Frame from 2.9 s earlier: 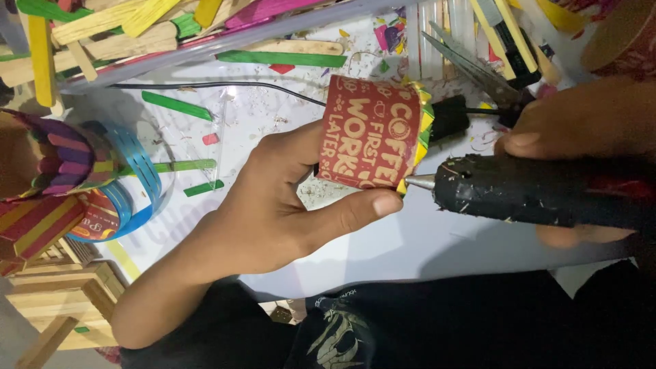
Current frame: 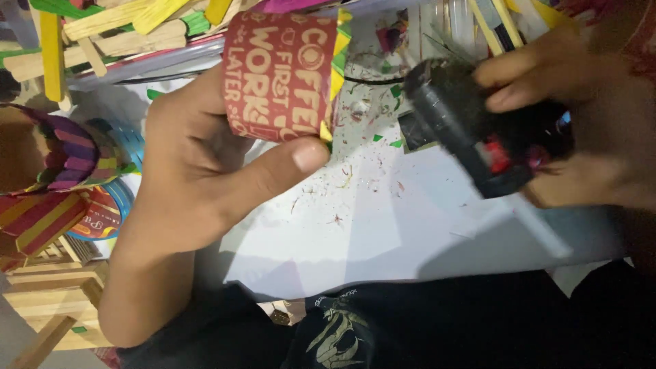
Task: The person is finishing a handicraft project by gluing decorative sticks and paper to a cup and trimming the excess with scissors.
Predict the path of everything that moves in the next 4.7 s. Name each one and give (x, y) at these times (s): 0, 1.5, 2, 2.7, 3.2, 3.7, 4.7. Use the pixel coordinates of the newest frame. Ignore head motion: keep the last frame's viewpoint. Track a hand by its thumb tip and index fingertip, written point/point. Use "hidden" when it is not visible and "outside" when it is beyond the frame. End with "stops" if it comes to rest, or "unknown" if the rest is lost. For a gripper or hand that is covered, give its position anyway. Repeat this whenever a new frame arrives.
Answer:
red printed paper cup with green and yellow trim: (284, 77) (264, 78) (276, 80) (363, 151) (370, 146) stops
black hot glue gun: (482, 125) (457, 84) (457, 83) (472, 85) stops
tiny green stick piece: (396, 144) hidden hidden (485, 163) (497, 156) (501, 158) (511, 163)
left hand: (317, 146)/(302, 120) (311, 164)/(290, 118) (313, 167)/(297, 125) (381, 225)/(375, 190) (389, 216)/(379, 189) (389, 217)/(382, 189) (394, 213)/(387, 177)
right hand: (485, 175)/(494, 107) (409, 130)/(407, 134) (412, 117)/(405, 132) (482, 171)/(467, 151) (487, 169)/(473, 132) (484, 178)/(478, 162) (496, 177)/(477, 141)

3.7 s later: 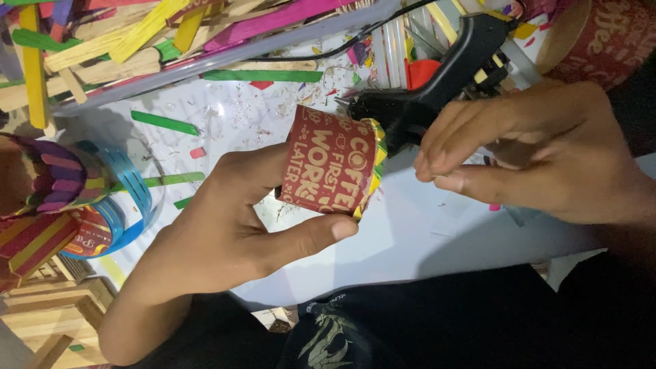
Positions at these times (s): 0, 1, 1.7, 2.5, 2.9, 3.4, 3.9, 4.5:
red printed paper cup with green and yellow trim: (332, 162) (336, 158) (340, 159) (342, 161) (341, 161) (286, 151) (257, 154) (226, 136)
tiny green stick piece: (440, 169) (446, 173) (455, 165) (440, 177) (431, 191) (445, 167) (455, 176) hidden
left hand: (351, 226)/(345, 200) (357, 222)/(350, 188) (358, 222)/(351, 185) (357, 224)/(353, 181) (358, 224)/(351, 184) (310, 223)/(298, 181) (268, 223)/(245, 192) (225, 197)/(213, 165)
right hand: (444, 184)/(436, 169) (454, 182)/(433, 149) (461, 171)/(447, 161) (450, 187)/(433, 166) (438, 200)/(428, 174) (452, 178)/(450, 157) (486, 182)/(458, 165) (541, 162)/(535, 157)

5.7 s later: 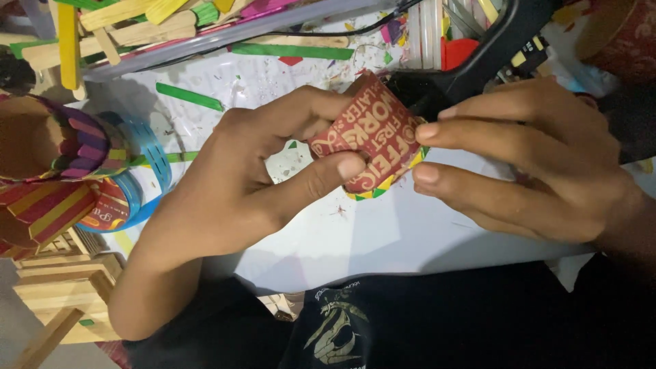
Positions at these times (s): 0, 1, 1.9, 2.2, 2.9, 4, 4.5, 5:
red printed paper cup with green and yellow trim: (371, 136) (248, 130) (213, 126) stops
black hot glue gun: (466, 77) (444, 99) (457, 98) (453, 105) (436, 145) (386, 169) stops
scissors with black and red handles: (526, 81) (526, 81) (526, 81) (526, 81) (526, 81) (510, 86) (527, 121) (449, 161)
long green craft stick: (292, 51) (292, 51) hidden hidden (334, 122) (341, 159) (349, 137) (373, 140)
left hand: (362, 168)/(378, 125) (255, 175)/(250, 169) (282, 53)/(304, 76) (283, 50)/(305, 90) (325, 146)/(318, 131) (353, 159)/(360, 98) (341, 160)/(359, 109) (353, 173)/(368, 126)
right hand: (417, 179)/(415, 165) (477, 104)/(443, 91) (469, 85)/(446, 101) (471, 87)/(434, 82) (450, 128)/(423, 131) (536, 136)/(527, 83) (577, 155)/(573, 138) (480, 270)/(439, 143)

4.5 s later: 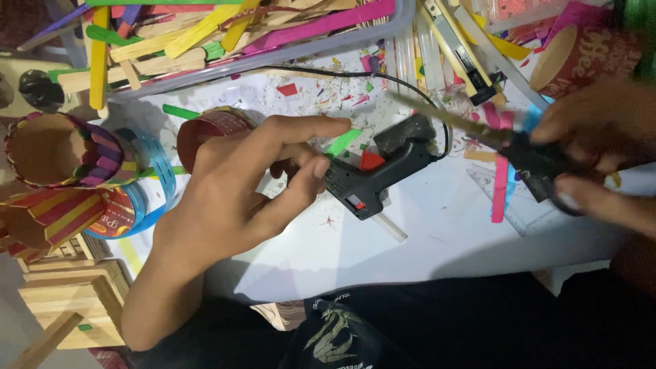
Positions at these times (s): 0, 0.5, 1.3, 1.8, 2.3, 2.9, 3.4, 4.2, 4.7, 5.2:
scissors with black and red handles: (507, 141) (422, 173) (404, 177) (406, 177) (405, 176) (405, 178) (407, 184) (405, 184) (403, 186) (390, 190)
long green craft stick: (333, 150) (348, 152) (364, 161) (366, 155) (365, 153) (365, 154) (362, 157) (364, 157) (363, 159) (359, 155)
left hand: (321, 166)/(336, 125) (330, 176)/(342, 138) (350, 185)/(369, 146) (350, 183)/(366, 143) (347, 180)/(363, 141) (345, 183)/(360, 143) (344, 186)/(359, 150) (342, 188)/(355, 149) (341, 188)/(351, 153) (340, 187)/(360, 156)
right hand: (554, 173)/(550, 157) (452, 271)/(415, 157) (431, 271)/(403, 190) (431, 269)/(403, 188) (431, 270)/(404, 187) (430, 271)/(400, 188) (435, 273)/(401, 178) (430, 274)/(400, 198) (425, 273)/(397, 187) (413, 271)/(390, 216)

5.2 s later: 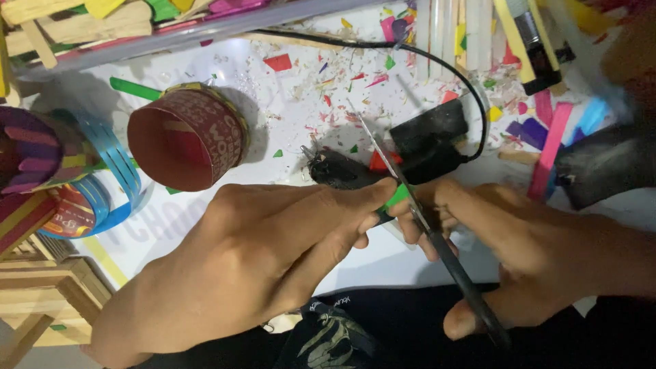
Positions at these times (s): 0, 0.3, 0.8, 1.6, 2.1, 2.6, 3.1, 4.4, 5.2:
scissors with black and red handles: (420, 217) (405, 211) (395, 209) (405, 195) (405, 194) (410, 186) (416, 192) (424, 184) (427, 189)
long green craft stick: (395, 198) (372, 184) (358, 178) (370, 173) (370, 173) (273, 161) (279, 83) hidden hidden
left hand: (361, 233)/(390, 187) (345, 214)/(375, 169) (339, 204)/(363, 167) (345, 197)/(374, 157) (348, 196)/(375, 159) (283, 183)/(295, 152) (351, 152)/(370, 142) (379, 119)/(387, 146) (401, 142)/(386, 168)
right hand: (444, 323)/(410, 236) (422, 300)/(378, 210) (412, 299)/(374, 207) (423, 290)/(384, 176) (424, 286)/(384, 177) (429, 277)/(415, 163) (429, 258)/(423, 163) (449, 240)/(430, 149) (449, 239)/(434, 155)

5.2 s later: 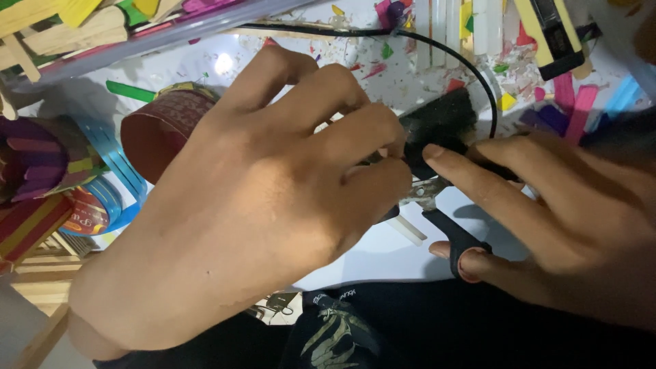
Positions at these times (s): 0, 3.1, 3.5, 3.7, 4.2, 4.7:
red printed paper cup with green and yellow trim: (164, 129) (171, 140) (240, 197) (336, 187) (489, 157) (489, 180)
scissors with black and red handles: (425, 191) (517, 86) (517, 86) (517, 86) hidden hidden
tiny green stick piece: hidden hidden (469, 270) (501, 294) (574, 285) (573, 297)
left hand: (393, 141)/(375, 172) (221, 160)/(175, 178) (225, 254)/(206, 222) (300, 256)/(282, 208) (488, 215)/(469, 118) (484, 238)/(469, 131)

